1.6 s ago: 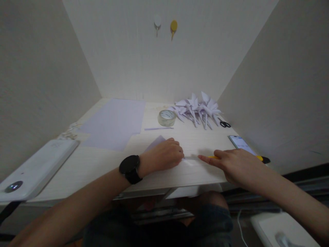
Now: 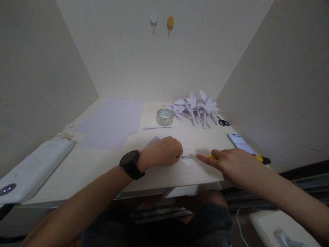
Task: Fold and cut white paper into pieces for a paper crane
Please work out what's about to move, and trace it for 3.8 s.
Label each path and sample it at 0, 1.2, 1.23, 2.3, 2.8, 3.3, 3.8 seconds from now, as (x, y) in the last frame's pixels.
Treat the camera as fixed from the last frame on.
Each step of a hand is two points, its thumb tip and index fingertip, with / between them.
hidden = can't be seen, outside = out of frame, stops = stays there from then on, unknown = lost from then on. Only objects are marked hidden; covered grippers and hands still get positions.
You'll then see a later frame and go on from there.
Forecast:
yellow and black utility knife: (222, 158) (226, 162) (226, 162) (200, 167) (194, 170) (190, 168) (190, 167)
folded white paper triangle: (156, 143) (160, 143) (160, 143) (171, 154) (176, 154) (170, 156) (171, 156)
left hand: (176, 155)/(174, 159) (171, 167)/(169, 170) (169, 168)/(168, 171) (151, 171)/(159, 160) (155, 167)/(156, 156) stops

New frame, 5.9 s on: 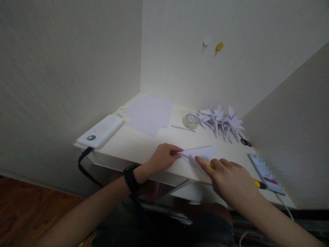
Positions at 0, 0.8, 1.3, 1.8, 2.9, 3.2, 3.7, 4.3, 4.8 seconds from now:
yellow and black utility knife: (215, 167) (214, 165) (215, 161) (220, 171) (226, 165) (239, 177) (241, 177) stops
folded white paper triangle: (201, 155) (197, 159) (196, 161) (196, 160) (198, 156) (197, 149) (198, 150) stops
left hand: (180, 156)/(183, 151) (179, 155)/(182, 152) (179, 156)/(182, 153) (180, 154)/(182, 149) (198, 161)/(197, 159) (195, 155)/(191, 155) (194, 156)/(190, 155) (194, 156)/(191, 155) (198, 158)/(195, 156)
right hand: (216, 171)/(197, 157) (215, 169)/(197, 157) (215, 167)/(196, 156) (215, 165)/(209, 166) (223, 166)/(217, 164) (230, 175)/(219, 163) (233, 177)/(218, 163) stops

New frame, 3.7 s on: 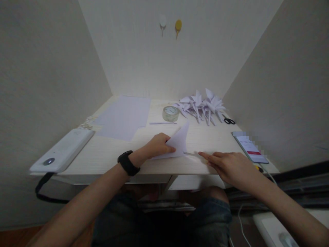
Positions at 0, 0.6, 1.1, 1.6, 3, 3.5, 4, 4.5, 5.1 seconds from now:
folded white paper triangle: (177, 144) (178, 144) (179, 144) (181, 142) (184, 142) (184, 142) (184, 142) (184, 141) (182, 133)
left hand: (174, 151)/(170, 151) (174, 151)/(172, 151) (177, 153)/(176, 151) (180, 153)/(178, 150) (180, 152)/(184, 147) (181, 153)/(184, 148) (180, 153)/(184, 147) (181, 152)/(184, 146) (185, 145)/(185, 138)
right hand: (214, 163)/(199, 153) (213, 163)/(199, 153) (212, 163)/(199, 155) (213, 161)/(198, 154) (215, 161)/(199, 155) (217, 162)/(199, 154) (216, 162)/(199, 154) (213, 161)/(199, 152) (221, 158)/(204, 146)

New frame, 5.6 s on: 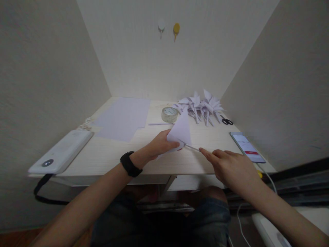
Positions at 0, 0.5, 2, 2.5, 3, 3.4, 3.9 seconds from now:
yellow and black utility knife: (220, 159) (217, 158) (207, 159) (210, 163) stops
folded white paper triangle: (179, 134) (174, 134) (167, 152) stops
left hand: (182, 146)/(183, 138) (178, 145)/(178, 136) (174, 150)/(172, 149) stops
right hand: (218, 161)/(201, 149) (213, 159)/(207, 145) (203, 159)/(193, 146) (207, 165)/(188, 150) (206, 164)/(187, 150) (206, 163)/(187, 150) (203, 163)/(187, 150)

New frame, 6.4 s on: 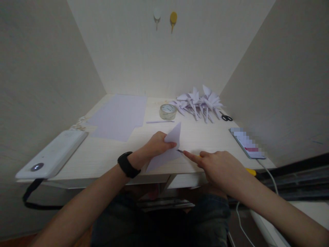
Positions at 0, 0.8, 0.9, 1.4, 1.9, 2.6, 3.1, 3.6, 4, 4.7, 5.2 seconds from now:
folded white paper triangle: (169, 151) (163, 155) (162, 154) (162, 155) (161, 154) (161, 151) (163, 149) stops
left hand: (176, 145)/(174, 147) (171, 146)/(176, 143) (170, 148)/(176, 146) (170, 148)/(176, 146) (171, 149)/(175, 144) (170, 145)/(172, 133) (171, 136)/(166, 134) (174, 146)/(171, 143) (174, 146)/(174, 141) (175, 146)/(176, 140) (175, 147)/(174, 143)
right hand: (207, 164)/(184, 150) (205, 158)/(185, 148) (205, 157)/(185, 147) (204, 158)/(184, 146) (205, 158)/(183, 147) (203, 159)/(183, 148) (203, 160)/(184, 148) (205, 160)/(184, 148) (205, 160)/(183, 148) (204, 159)/(184, 148) (203, 162)/(186, 146)

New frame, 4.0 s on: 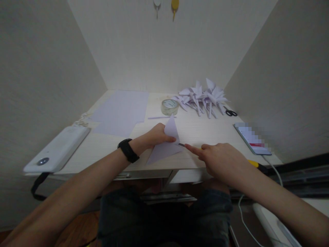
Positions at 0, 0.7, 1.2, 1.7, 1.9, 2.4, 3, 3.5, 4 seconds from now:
yellow and black utility knife: (214, 154) (214, 153) (213, 156) (214, 156) (214, 154) (208, 148) (210, 151) (232, 158) (228, 155)
folded white paper triangle: (167, 144) (167, 144) (167, 144) (166, 143) (164, 144) (170, 155) (175, 148) stops
left hand: (175, 142)/(176, 137) (177, 142)/(177, 135) (176, 142)/(176, 138) (173, 142)/(174, 138) (168, 150)/(174, 141) (175, 158)/(180, 149) (184, 156)/(185, 149) stops
right hand: (208, 155)/(185, 143) (207, 154)/(186, 143) (205, 158)/(188, 141) (206, 160)/(191, 141) (209, 155)/(201, 134) (188, 144)/(192, 137) (195, 144)/(197, 140) (216, 159)/(202, 146) (218, 157)/(199, 147)

